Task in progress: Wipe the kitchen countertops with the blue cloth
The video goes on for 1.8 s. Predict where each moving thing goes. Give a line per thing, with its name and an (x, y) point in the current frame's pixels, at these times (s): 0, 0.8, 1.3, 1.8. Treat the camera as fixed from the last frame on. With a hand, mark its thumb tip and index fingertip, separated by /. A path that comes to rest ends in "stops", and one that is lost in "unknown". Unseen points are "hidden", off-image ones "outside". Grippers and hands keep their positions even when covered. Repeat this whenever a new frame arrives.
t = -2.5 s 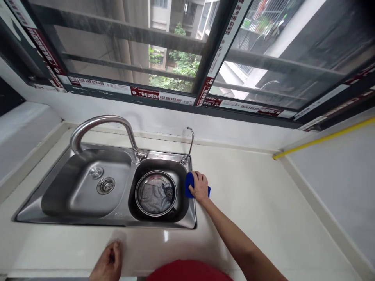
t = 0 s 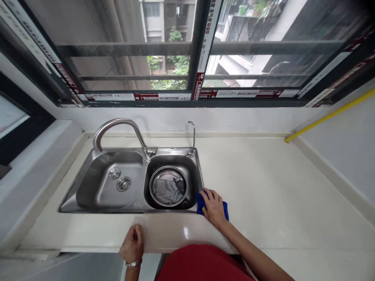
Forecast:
blue cloth: (210, 207) (180, 212) (150, 211) (133, 219)
left hand: (136, 228)/(136, 228) (136, 231)/(138, 232) (135, 231)/(140, 230) (129, 221)/(132, 211)
right hand: (206, 208)/(200, 193) (176, 212)/(172, 200) (147, 212)/(146, 199) (132, 212)/(137, 198)

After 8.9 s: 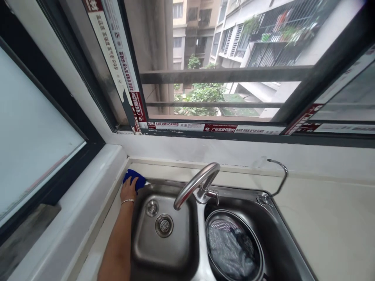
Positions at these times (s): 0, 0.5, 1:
blue cloth: (134, 180) (120, 207) (103, 259)
left hand: (133, 190)/(137, 178) (119, 221)/(123, 204) (106, 270)/(106, 251)

